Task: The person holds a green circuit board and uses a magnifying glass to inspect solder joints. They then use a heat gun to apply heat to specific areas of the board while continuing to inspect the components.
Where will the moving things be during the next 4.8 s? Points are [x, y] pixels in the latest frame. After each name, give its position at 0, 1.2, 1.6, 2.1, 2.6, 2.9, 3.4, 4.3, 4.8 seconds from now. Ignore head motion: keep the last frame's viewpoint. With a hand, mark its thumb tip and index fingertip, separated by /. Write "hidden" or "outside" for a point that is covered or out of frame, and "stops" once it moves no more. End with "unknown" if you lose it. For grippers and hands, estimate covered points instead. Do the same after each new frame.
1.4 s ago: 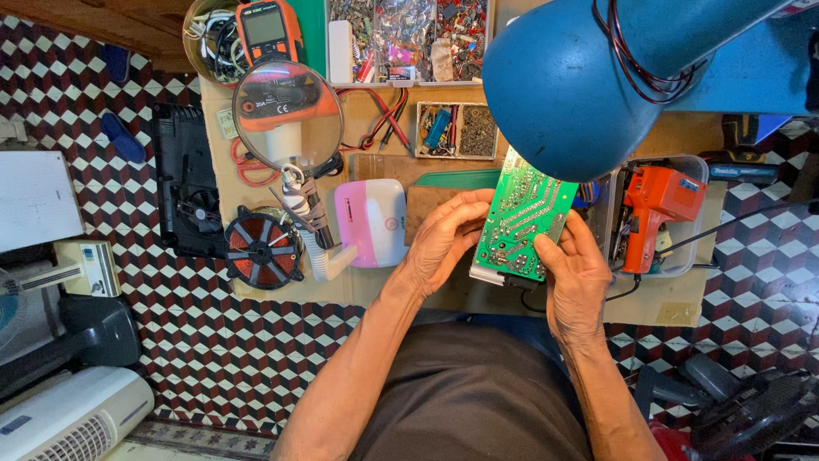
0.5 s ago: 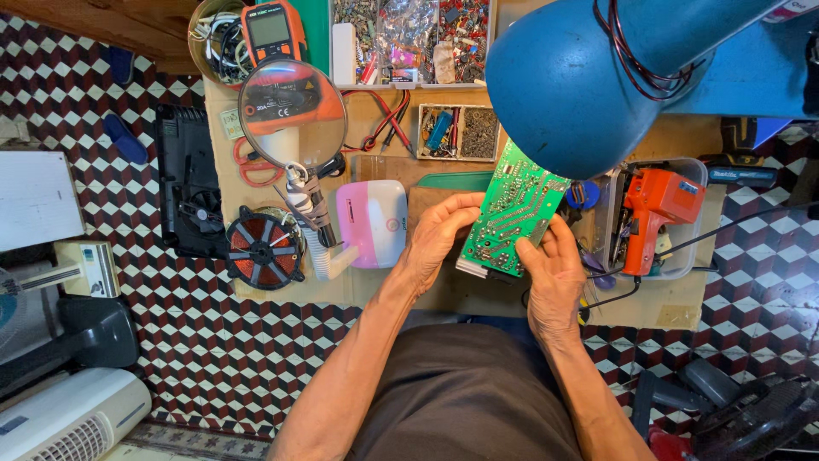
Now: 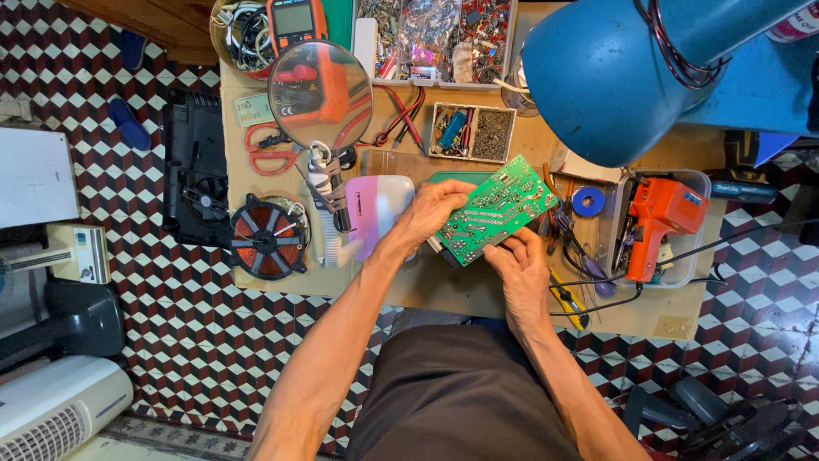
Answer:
small two-compartment cardboard parts box: [470, 133] [470, 133] [470, 133] [470, 133] [470, 133] [470, 133] [470, 133] [493, 111] [530, 123]
left hand: [464, 199]/[477, 194] [469, 193]/[478, 187] [472, 195]/[482, 190] [479, 194]/[491, 187] [477, 197]/[489, 191] [471, 199]/[484, 191] [468, 204]/[482, 194] stops
right hand: [490, 249]/[506, 224] [507, 242]/[495, 242] [519, 242]/[506, 244] [514, 239]/[504, 234] [665, 254]/[692, 255] [642, 232]/[679, 226] [535, 141]/[536, 138] [535, 120]/[548, 118] [588, 107]/[592, 115]

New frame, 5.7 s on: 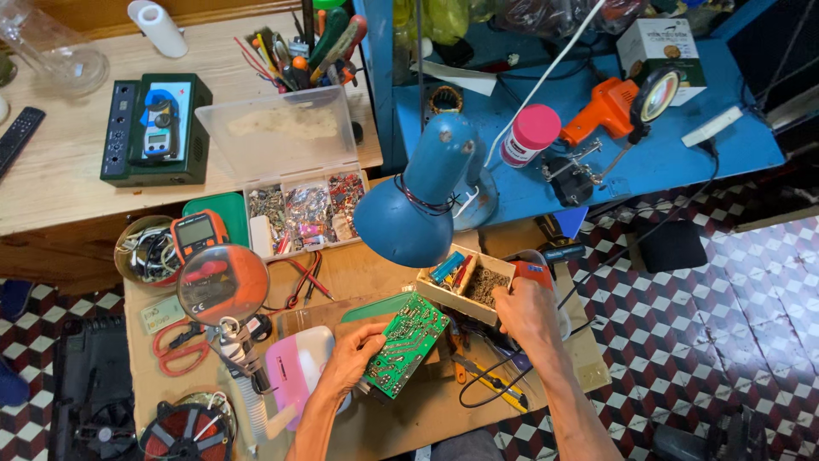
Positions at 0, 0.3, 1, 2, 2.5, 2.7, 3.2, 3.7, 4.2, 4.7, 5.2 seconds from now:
small two-compartment cardboard parts box: [467, 282] [509, 269] [534, 257] [543, 200] [539, 195] [542, 201] [539, 205] [493, 209] stops
blue desk lamp: [416, 205] [416, 205] [416, 205] [416, 205] [416, 205] [416, 205] [416, 205] [416, 205] [416, 205] [416, 205] [412, 229]
right hand: [503, 288]/[507, 301] [543, 289]/[545, 295] [556, 280]/[551, 286] [542, 233]/[567, 227] [544, 224]/[542, 226] [545, 228]/[535, 232] [535, 228]/[551, 229] [472, 296]/[480, 283] [445, 332]/[446, 328] [475, 243]/[496, 221] [400, 214]/[426, 183]

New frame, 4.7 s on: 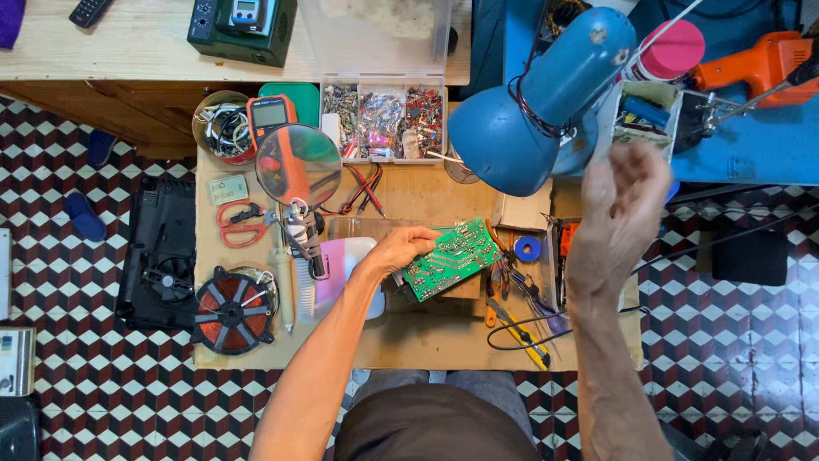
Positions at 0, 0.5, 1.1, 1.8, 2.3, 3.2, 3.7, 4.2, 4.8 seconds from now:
green circuit board: [449, 259] [452, 259] [453, 260] [453, 260] [466, 248] [470, 262] [456, 255] [446, 261] [440, 258]
blue desk lamp: [529, 119] [523, 145] [523, 151] [528, 158] stops
gooseneck magnifying glass with pink base: [303, 232] [303, 232] [303, 232] [303, 232] [303, 232] [366, 245] [366, 265] [377, 275] [391, 295]
left hand: [434, 245]/[441, 239] [434, 246]/[444, 239] [435, 246]/[444, 241] [436, 248]/[445, 242] [430, 242]/[440, 236] [359, 270]/[343, 253] [367, 290]/[361, 260] [385, 280]/[377, 256] [402, 255]/[405, 245]
right hand: [597, 176]/[625, 157] [524, 121]/[566, 90] [527, 137]/[573, 95] [535, 251]/[525, 254] [369, 275]/[378, 259] [338, 242]/[336, 250] [344, 269]/[344, 265] [366, 282]/[356, 286] [350, 291]/[330, 257]

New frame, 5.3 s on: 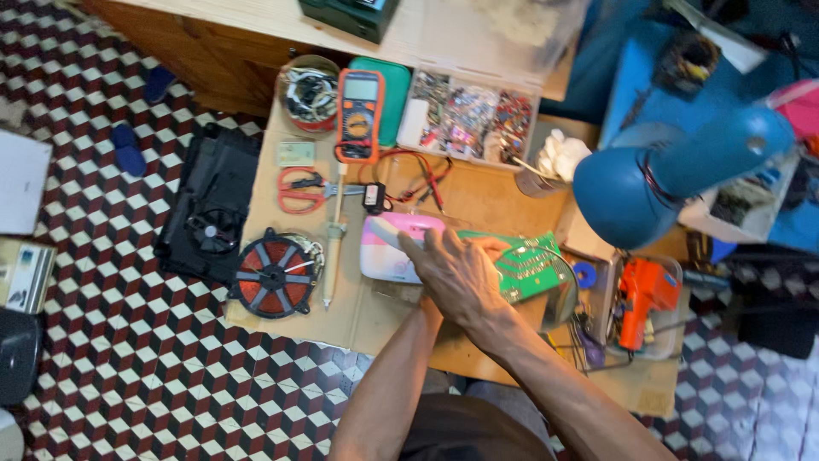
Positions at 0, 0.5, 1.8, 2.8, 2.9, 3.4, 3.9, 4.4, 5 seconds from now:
green circuit board: [525, 268] [538, 274] [529, 276] [534, 274] [534, 273] [530, 275] [534, 276] [537, 276] [542, 285]
gooseneck magnifying glass with pink base: [461, 266] [461, 262] [485, 268] stops
left hand: [487, 255]/[481, 252] [488, 237]/[473, 243] [510, 254]/[514, 252] [520, 265]/[519, 255] [522, 266]/[520, 256] [514, 258]/[514, 255] [514, 260]/[513, 255] [516, 261]/[514, 255] [519, 265]/[526, 256]
right hand: [426, 265]/[405, 230] [426, 261]/[420, 236] [538, 300]/[530, 303] [532, 289]/[534, 301] [532, 288]/[534, 300] [534, 288]/[517, 303] [533, 290]/[528, 297] [535, 289]/[537, 299] [550, 300]/[547, 306]

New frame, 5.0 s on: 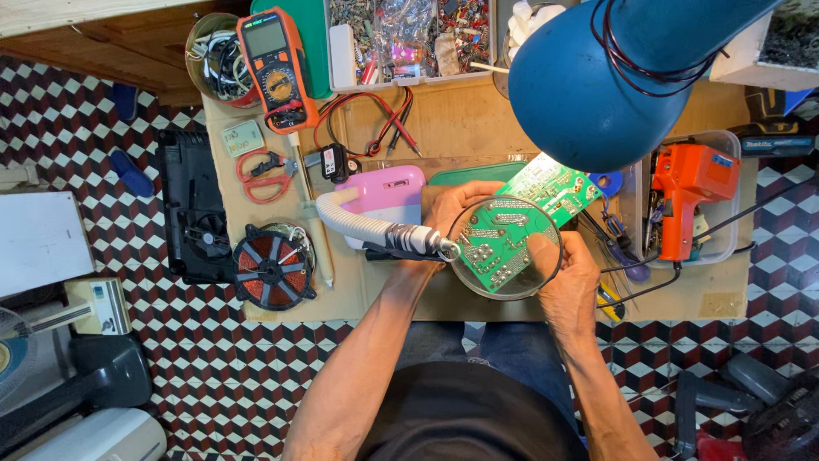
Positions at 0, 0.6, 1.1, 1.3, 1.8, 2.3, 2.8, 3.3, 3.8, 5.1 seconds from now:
green circuit board: [525, 220] [527, 218] [519, 215] stops
right hand: [534, 240]/[535, 245] [534, 240]/[541, 255] [518, 240]/[525, 246] [517, 236]/[520, 244] [527, 202]/[551, 164] [518, 193]/[533, 152] [519, 187]/[534, 151] [518, 192]/[533, 162] [513, 198]/[532, 168] [513, 199]/[531, 170]

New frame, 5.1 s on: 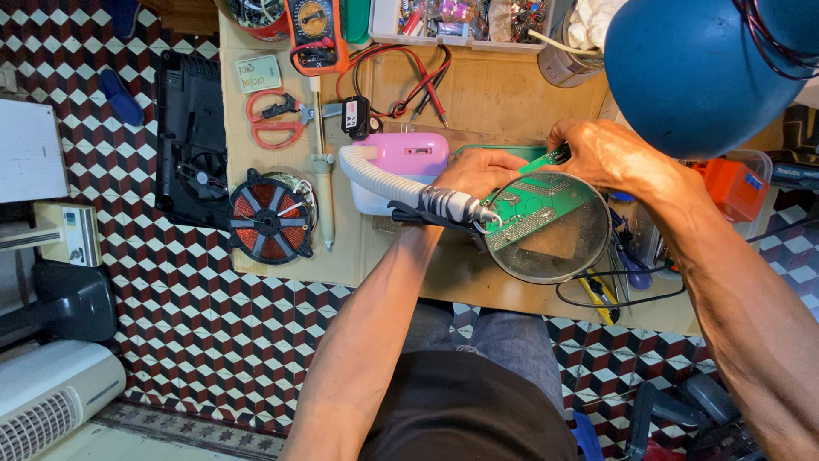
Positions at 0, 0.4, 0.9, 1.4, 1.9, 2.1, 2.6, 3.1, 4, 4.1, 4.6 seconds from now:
orange soldering gun: [731, 188] [731, 188] [731, 188] [731, 188] [731, 188] [731, 188] [731, 188] [731, 188] [724, 191] [726, 193] outside
left hand: [519, 178]/[528, 173] [517, 178]/[525, 171] [518, 178]/[525, 174] [514, 177]/[525, 173] [513, 178]/[521, 172] [512, 178]/[521, 173] [510, 175]/[519, 175] [515, 177]/[525, 175] [509, 179]/[521, 170] [507, 176]/[521, 168] [495, 200]/[532, 163]
right hand: [538, 179]/[558, 152] [535, 177]/[557, 153] [538, 173]/[549, 153] [533, 176]/[554, 160] [557, 148]/[570, 141] [591, 171]/[594, 167] [522, 208]/[530, 179] [522, 216]/[537, 174] [666, 232]/[705, 236] [665, 227]/[695, 230] [716, 314]/[740, 308]

